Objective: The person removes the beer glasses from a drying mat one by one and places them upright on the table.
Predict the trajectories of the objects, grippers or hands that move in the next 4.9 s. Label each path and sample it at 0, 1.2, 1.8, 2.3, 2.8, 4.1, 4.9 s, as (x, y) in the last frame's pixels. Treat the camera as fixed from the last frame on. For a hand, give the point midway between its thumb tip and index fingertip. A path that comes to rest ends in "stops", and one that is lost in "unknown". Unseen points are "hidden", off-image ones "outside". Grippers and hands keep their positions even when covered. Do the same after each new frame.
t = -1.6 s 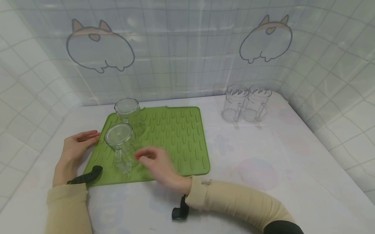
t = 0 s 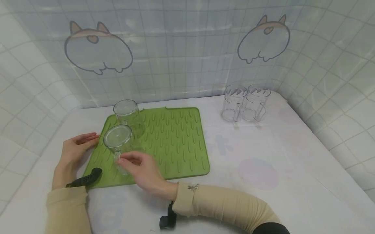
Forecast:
clear glass beer mug: (122, 148) (122, 147) (122, 147) (123, 148) (125, 147) (155, 139) (188, 123)
right hand: (110, 160) (106, 163) (107, 164) (109, 167) (113, 165) (145, 155) (178, 142)

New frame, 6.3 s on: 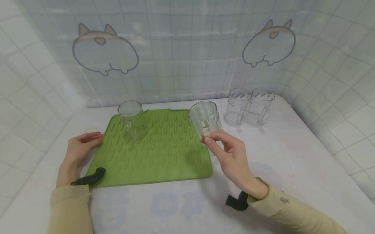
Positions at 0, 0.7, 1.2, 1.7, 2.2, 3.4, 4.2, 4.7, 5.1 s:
clear glass beer mug: (206, 122) (208, 121) (209, 120) (210, 119) (208, 121) (200, 131) (196, 134) (189, 128) (186, 121)
left hand: (94, 137) (92, 134) (85, 117) (99, 100) (156, 114) (183, 126) (181, 130) (172, 124) (166, 118)
right hand: (199, 140) (201, 139) (201, 139) (202, 137) (200, 139) (191, 153) (189, 158) (196, 146) (203, 136)

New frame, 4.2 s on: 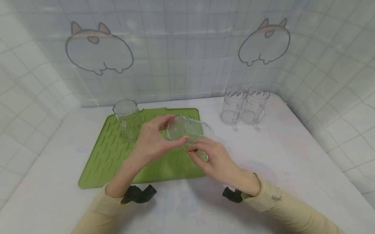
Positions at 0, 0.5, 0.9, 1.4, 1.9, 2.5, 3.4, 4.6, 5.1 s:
clear glass beer mug: (190, 131) (183, 125) (180, 119) (181, 118) (184, 120) (185, 121) (185, 124) (189, 125) (194, 126)
left hand: (175, 127) (167, 122) (160, 116) (162, 119) (163, 125) (163, 130) (167, 139) (176, 140) (167, 132)
right hand: (183, 155) (191, 144) (197, 133) (195, 137) (197, 135) (198, 134) (197, 134) (193, 138) (197, 139)

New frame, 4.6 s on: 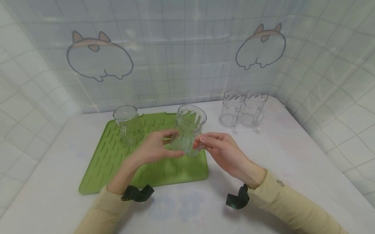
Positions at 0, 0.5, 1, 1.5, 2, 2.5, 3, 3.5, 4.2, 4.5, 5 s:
clear glass beer mug: (189, 129) (193, 129) (197, 128) (204, 130) (213, 130) (221, 133) (231, 132) (243, 134) (252, 130) (262, 128) (271, 129)
left hand: (177, 144) (167, 136) (123, 107) (86, 115) (83, 133) (87, 137) (90, 137) stops
right hand: (193, 141) (196, 142) (201, 142) (208, 143) (217, 143) (225, 144) (235, 143) (248, 143) (260, 138) (272, 134) (283, 134)

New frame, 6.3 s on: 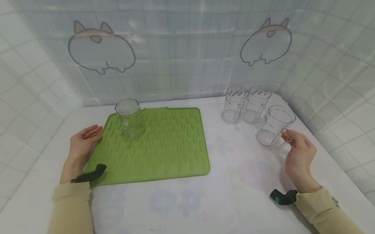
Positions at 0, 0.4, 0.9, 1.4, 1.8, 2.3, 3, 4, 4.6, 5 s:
right hand: (288, 130) (295, 130) (295, 130) (266, 133) (233, 137) (205, 140) (173, 140) (138, 141) (125, 141) (122, 137)

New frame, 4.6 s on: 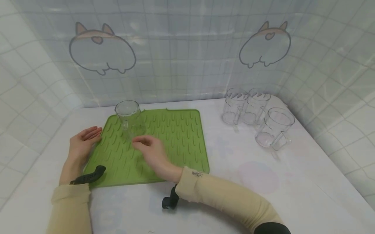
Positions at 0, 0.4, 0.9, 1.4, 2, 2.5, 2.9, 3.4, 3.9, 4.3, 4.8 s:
clear glass beer mug: (130, 120) (130, 120) (130, 120) (130, 120) (131, 119) (130, 120) (130, 120) (132, 120) (130, 121) (132, 124) (137, 127)
right hand: (125, 142) (122, 138) (120, 133) (116, 129) (116, 127) (115, 127) (115, 128) (116, 128) (116, 132) (119, 137) (125, 141)

